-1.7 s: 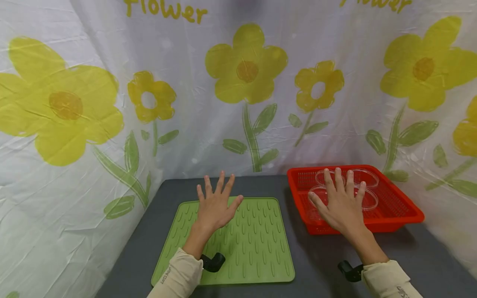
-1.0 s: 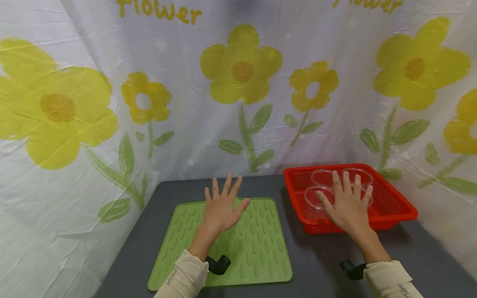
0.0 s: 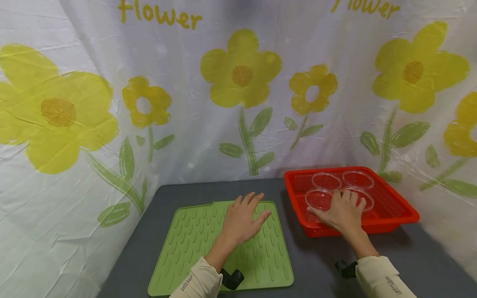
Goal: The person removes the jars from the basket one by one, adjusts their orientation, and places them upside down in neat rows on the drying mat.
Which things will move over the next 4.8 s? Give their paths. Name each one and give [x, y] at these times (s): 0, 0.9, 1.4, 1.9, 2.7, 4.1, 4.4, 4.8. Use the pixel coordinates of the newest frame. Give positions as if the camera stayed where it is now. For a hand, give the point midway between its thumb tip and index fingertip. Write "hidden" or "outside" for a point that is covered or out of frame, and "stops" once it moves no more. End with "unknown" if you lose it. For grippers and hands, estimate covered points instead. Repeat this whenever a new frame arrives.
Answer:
clear plastic jar: [317, 207] [322, 196] [319, 193] [292, 198] [270, 205] [263, 204] [264, 209] [263, 211]
left hand: [262, 202] [268, 201] [266, 201] [272, 200] [265, 202] [255, 196] [264, 199] [260, 199]
right hand: [317, 200] [321, 187] [319, 183] [290, 189] [273, 196] [264, 208] [260, 212] [260, 212]

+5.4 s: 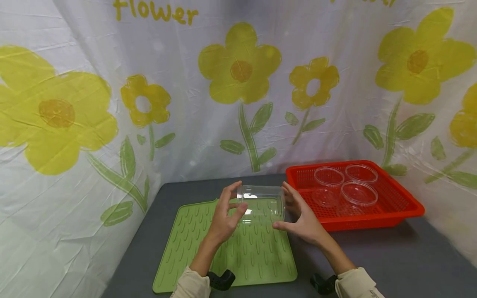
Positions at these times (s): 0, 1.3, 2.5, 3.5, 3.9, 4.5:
clear plastic jar: [261, 204] [268, 204] [255, 202] [233, 200] [216, 199] [196, 209]
left hand: [241, 193] [265, 210] [247, 201] [183, 230] [183, 236] [184, 236]
right hand: [273, 201] [266, 199] [257, 197] [233, 192] [216, 191] [196, 200]

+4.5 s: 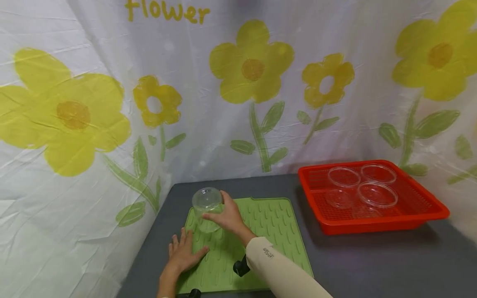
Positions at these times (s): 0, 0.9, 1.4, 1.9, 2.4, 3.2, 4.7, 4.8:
clear plastic jar: [372, 204] [372, 204] [372, 204] [372, 204] [372, 204] [372, 201] [372, 191] [370, 191]
right hand: [208, 201] [204, 203] [219, 198] [259, 183] [319, 180] [375, 192] [371, 182] [369, 181]

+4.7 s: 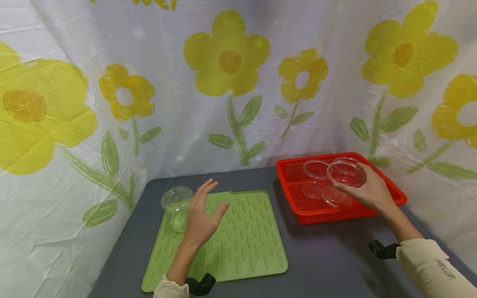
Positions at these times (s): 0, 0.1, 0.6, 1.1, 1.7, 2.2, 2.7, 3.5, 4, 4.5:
clear plastic jar: [341, 183] [340, 183] [322, 176] [294, 178] [267, 187] [262, 193] [252, 192] [256, 192] [260, 195] [265, 198]
left hand: [220, 193] [224, 192] [242, 189] [256, 190] [258, 187] [255, 189] [244, 188] [243, 187] [249, 184] [259, 186]
right hand: [341, 174] [339, 174] [323, 167] [294, 169] [265, 180] [260, 185] [261, 187] [255, 192] [259, 198] [261, 200]

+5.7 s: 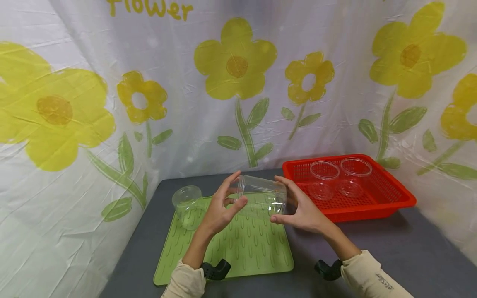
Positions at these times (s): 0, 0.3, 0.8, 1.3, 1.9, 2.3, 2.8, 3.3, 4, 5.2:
clear plastic jar: [262, 195] [260, 195] [260, 202] [262, 201] [259, 196] [257, 197] [256, 199] [256, 200] [248, 204] [227, 203]
left hand: [240, 184] [241, 185] [261, 206] [257, 200] [250, 194] [248, 194] [215, 187] [160, 204] [171, 238] [171, 238]
right hand: [268, 196] [267, 197] [261, 200] [264, 195] [262, 190] [258, 191] [256, 191] [257, 191] [248, 193] [229, 195]

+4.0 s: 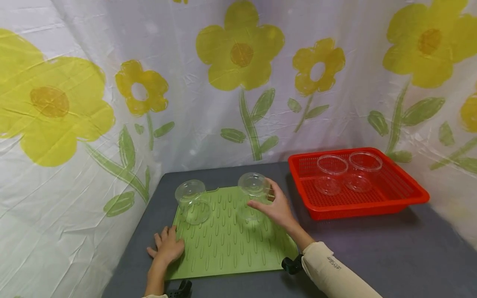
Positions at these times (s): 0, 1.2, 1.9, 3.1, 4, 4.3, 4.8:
clear plastic jar: [252, 199] [231, 198] stops
clear plastic jar: [330, 175] [330, 175] [330, 175] [328, 174] [328, 165] stops
right hand: [253, 189] [233, 191] [295, 148] [330, 165] [327, 155] stops

